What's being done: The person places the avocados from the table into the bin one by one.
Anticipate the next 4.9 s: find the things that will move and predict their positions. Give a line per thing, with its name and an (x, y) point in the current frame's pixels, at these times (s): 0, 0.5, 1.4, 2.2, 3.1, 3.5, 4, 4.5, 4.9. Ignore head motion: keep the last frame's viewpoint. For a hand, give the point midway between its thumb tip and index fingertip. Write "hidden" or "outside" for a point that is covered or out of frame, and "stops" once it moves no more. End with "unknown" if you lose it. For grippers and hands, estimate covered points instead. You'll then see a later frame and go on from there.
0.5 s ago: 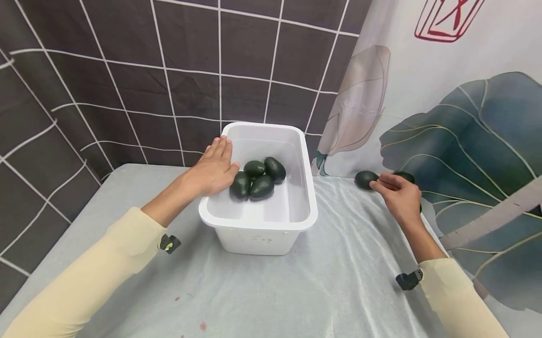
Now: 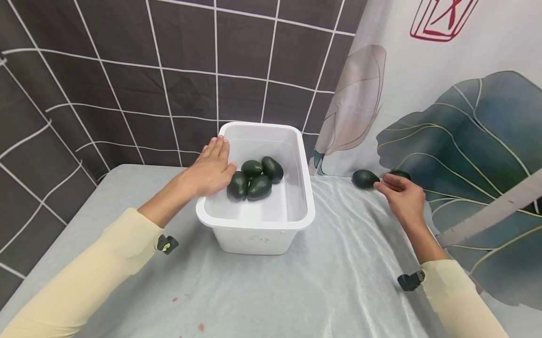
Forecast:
right hand: (386, 179) (396, 181) (415, 185) (419, 198) (416, 204) (416, 204) (415, 200) (413, 196) (410, 193)

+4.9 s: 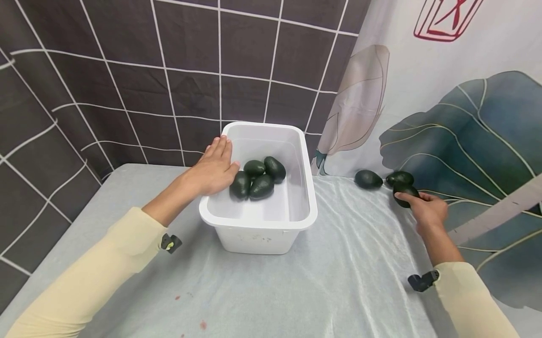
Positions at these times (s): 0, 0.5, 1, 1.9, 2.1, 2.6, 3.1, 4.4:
dark green avocado: (406, 194) (403, 189) (399, 182) (387, 174) (385, 171) (380, 167) (375, 164) (350, 153)
right hand: (413, 194) (413, 187) (408, 182) (397, 173) (395, 171) (389, 167) (383, 163) (357, 152)

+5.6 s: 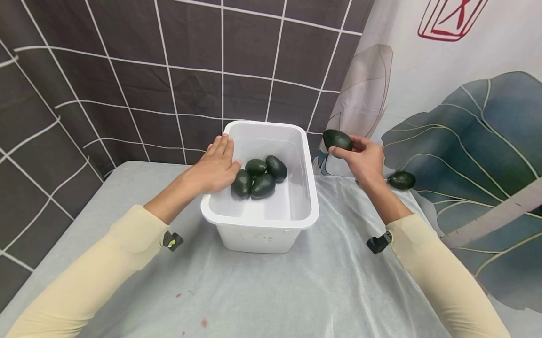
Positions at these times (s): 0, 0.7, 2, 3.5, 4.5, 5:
dark green avocado: (337, 142) (330, 134) (303, 134) (282, 201) stops
right hand: (343, 142) (335, 134) (310, 135) (303, 140) (315, 143) (319, 147)

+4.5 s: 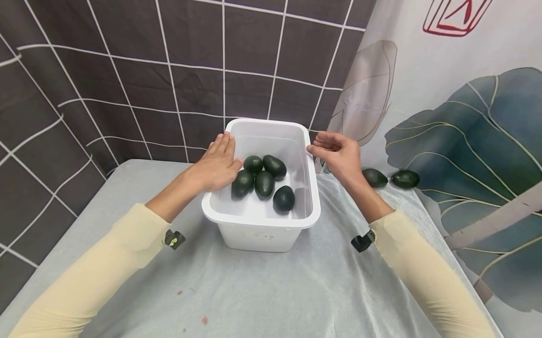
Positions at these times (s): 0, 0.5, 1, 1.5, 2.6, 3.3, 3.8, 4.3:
right hand: (317, 141) (321, 145) (325, 147) (331, 152) (337, 161) (342, 163) (348, 164) (354, 165)

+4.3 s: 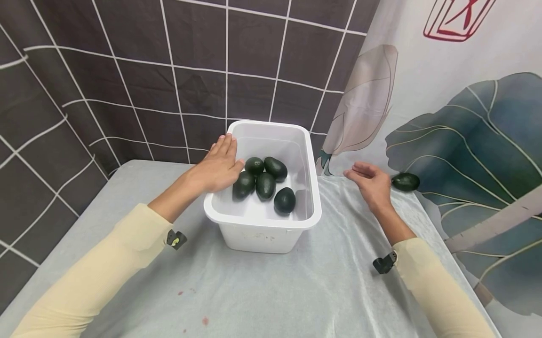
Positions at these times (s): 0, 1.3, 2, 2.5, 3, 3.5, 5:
right hand: (355, 168) (373, 170) (380, 172) (386, 174) (385, 179) stops

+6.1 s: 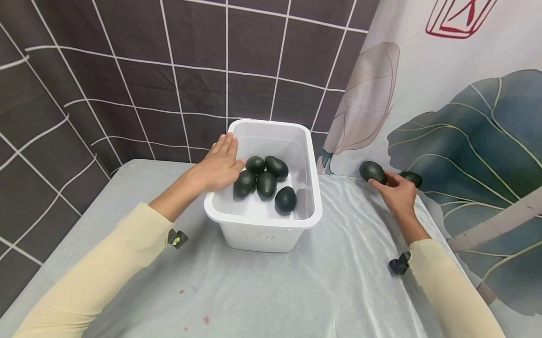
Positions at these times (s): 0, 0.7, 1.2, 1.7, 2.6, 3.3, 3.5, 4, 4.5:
dark green avocado: (373, 173) (368, 169) (364, 166) (360, 161) (352, 153) (347, 146) (346, 143) (340, 138) (338, 132)
right hand: (384, 175) (379, 172) (375, 167) (369, 162) (362, 155) (357, 147) (356, 145) (350, 140) (347, 134)

